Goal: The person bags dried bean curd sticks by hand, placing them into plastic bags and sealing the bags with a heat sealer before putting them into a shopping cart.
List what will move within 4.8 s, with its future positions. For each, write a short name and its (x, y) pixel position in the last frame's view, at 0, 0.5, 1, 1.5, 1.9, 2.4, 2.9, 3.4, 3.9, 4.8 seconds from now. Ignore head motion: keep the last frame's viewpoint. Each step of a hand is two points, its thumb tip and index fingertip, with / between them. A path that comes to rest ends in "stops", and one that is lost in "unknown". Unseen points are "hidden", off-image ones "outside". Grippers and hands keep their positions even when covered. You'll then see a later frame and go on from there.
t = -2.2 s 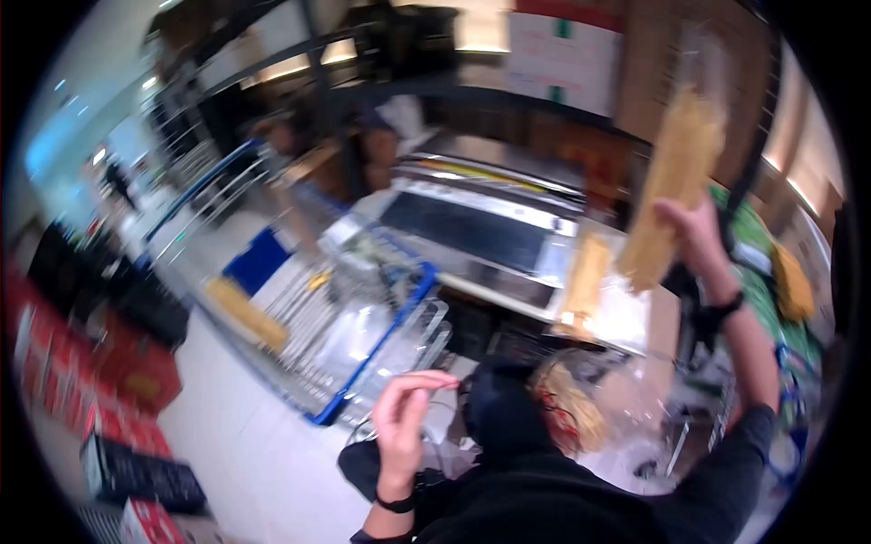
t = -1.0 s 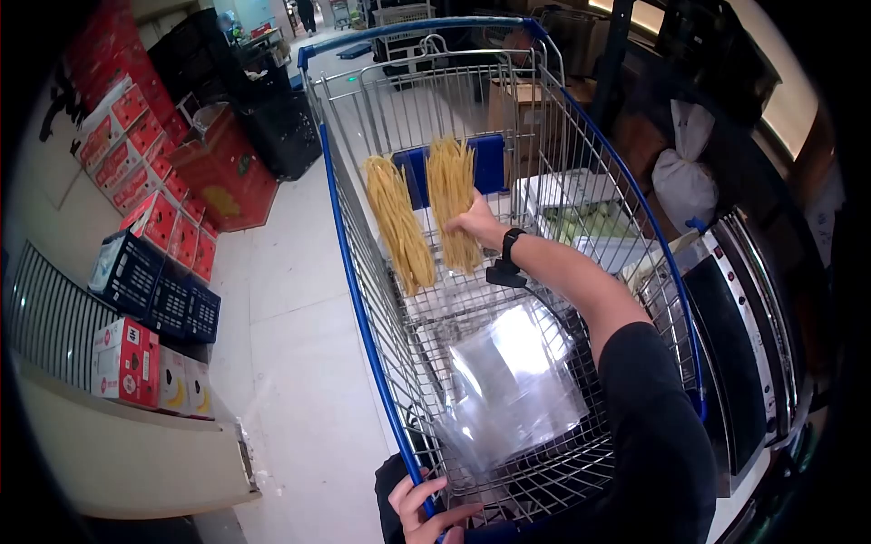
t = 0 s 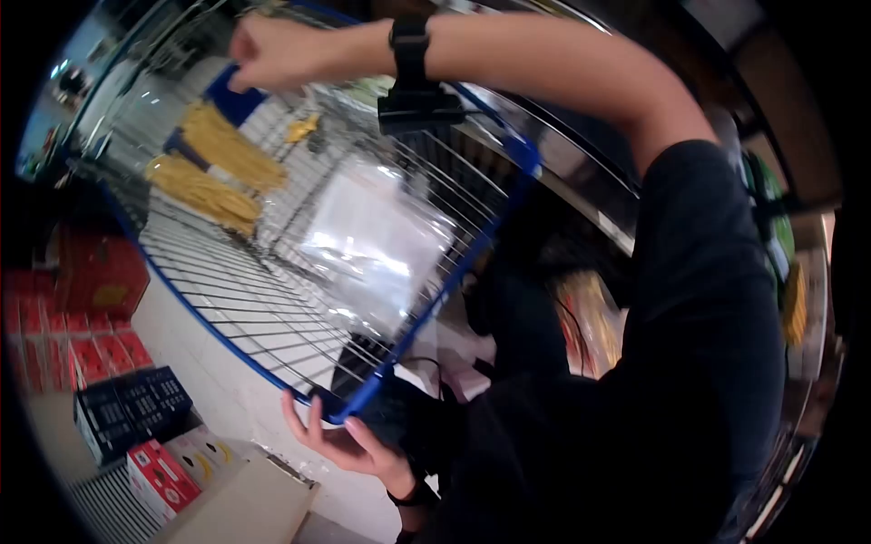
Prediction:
clear bag of dried bean curd sticks: (576, 301) (576, 301) (576, 301) (484, 245) hidden hidden hidden (481, 238) (516, 253) outside
left hand: (346, 415)/(311, 396) (584, 349)/(573, 293) (516, 384)/(516, 386) (496, 372)/(497, 367) (482, 342)/(482, 340) unknown
right hand: (230, 89)/(244, 56) (802, 357)/(778, 178) (584, 243)/(577, 254) (473, 255)/(481, 245) (493, 248)/(504, 242) unknown

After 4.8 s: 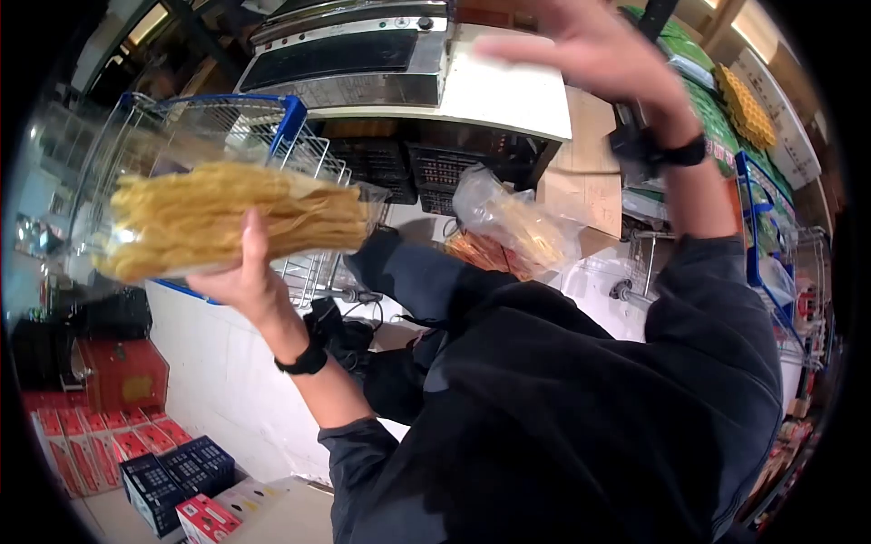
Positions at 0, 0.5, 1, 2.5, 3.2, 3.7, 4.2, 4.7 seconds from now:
clear bag of dried bean curd sticks: (234, 218) (189, 268) (155, 314) (188, 180) stops
empty clear plastic bag: hidden hidden hidden (287, 231) (287, 231) (291, 229) (233, 221) (232, 224)

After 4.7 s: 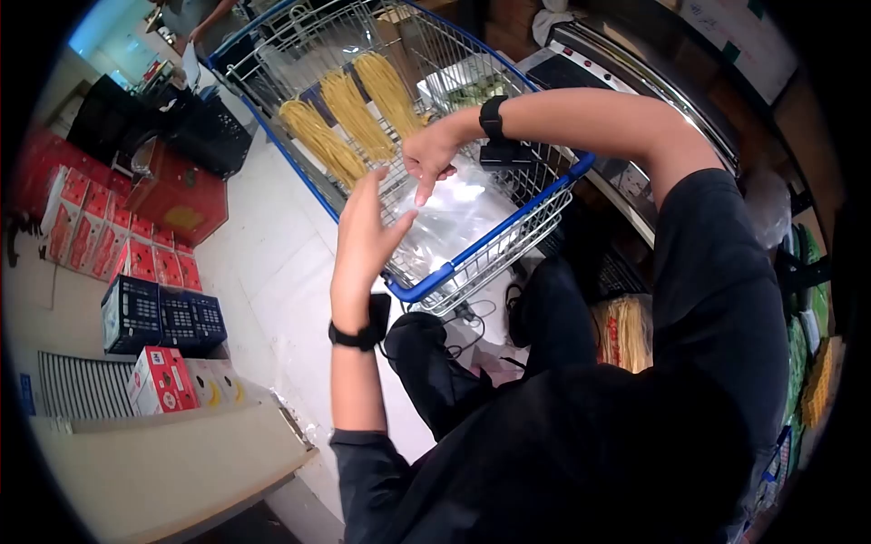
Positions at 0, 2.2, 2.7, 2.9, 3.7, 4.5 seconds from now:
empty clear plastic bag: (449, 211) outside (666, 132) (661, 149) (650, 153) (650, 153)
left hand: (407, 207)/(387, 169) (367, 152)/(361, 135) (631, 256)/(638, 218) (661, 240)/(676, 200) (639, 203)/(660, 152) (637, 398)/(633, 394)
right hand: (423, 203)/(440, 177) (702, 6)/(704, 11) (736, 172)/(734, 171) (730, 182)/(730, 183) unknown

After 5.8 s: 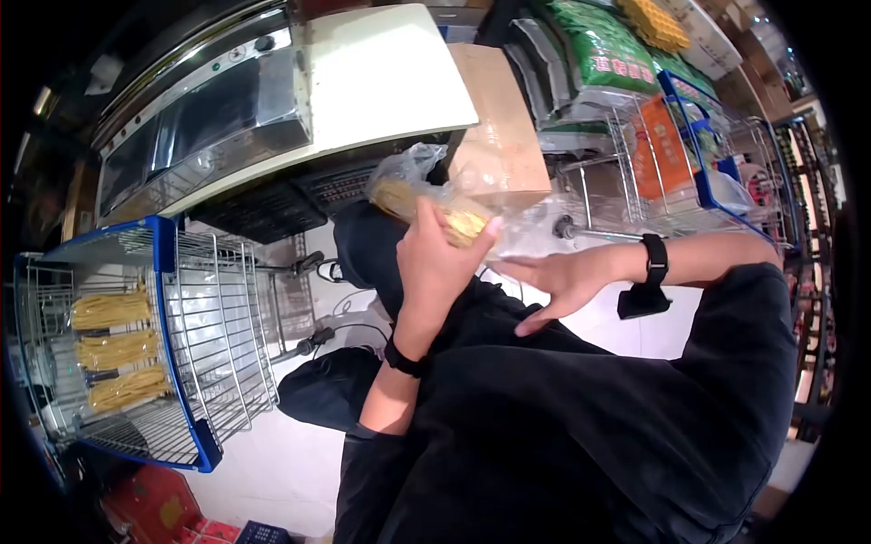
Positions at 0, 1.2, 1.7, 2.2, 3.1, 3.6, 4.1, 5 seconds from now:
large bulk sack of bean curd sticks: (438, 211) (431, 197) stops
left hand: (484, 220)/(443, 221) (458, 252)/(445, 227) (463, 254)/(450, 226) (456, 249)/(449, 228) stops
right hand: (526, 333)/(494, 258) (416, 228)/(414, 185) (408, 222)/(413, 187) (413, 215)/(412, 187) (400, 217)/(391, 195) (393, 217)/(382, 187) stops

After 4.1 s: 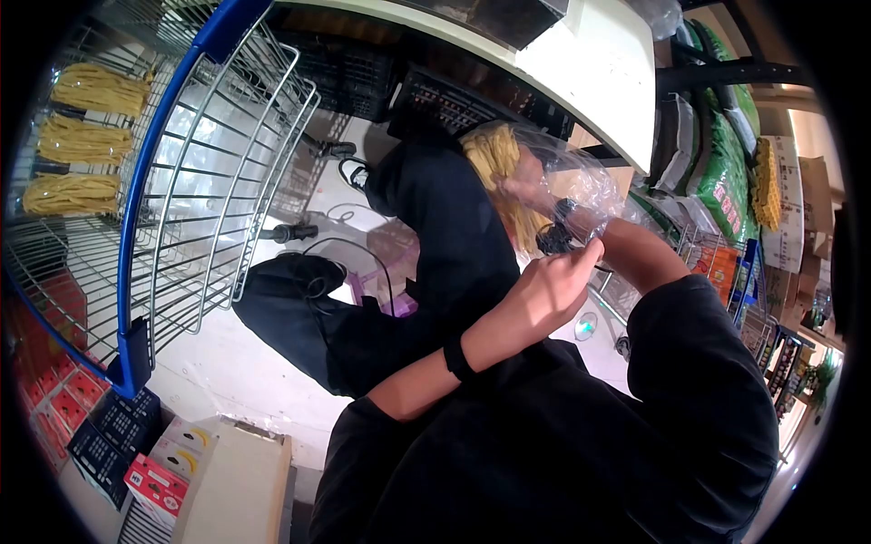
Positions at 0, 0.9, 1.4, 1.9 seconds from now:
right hand: (495, 173)/(504, 144) (491, 173)/(498, 139) (495, 179)/(490, 159) (486, 176)/(493, 155)

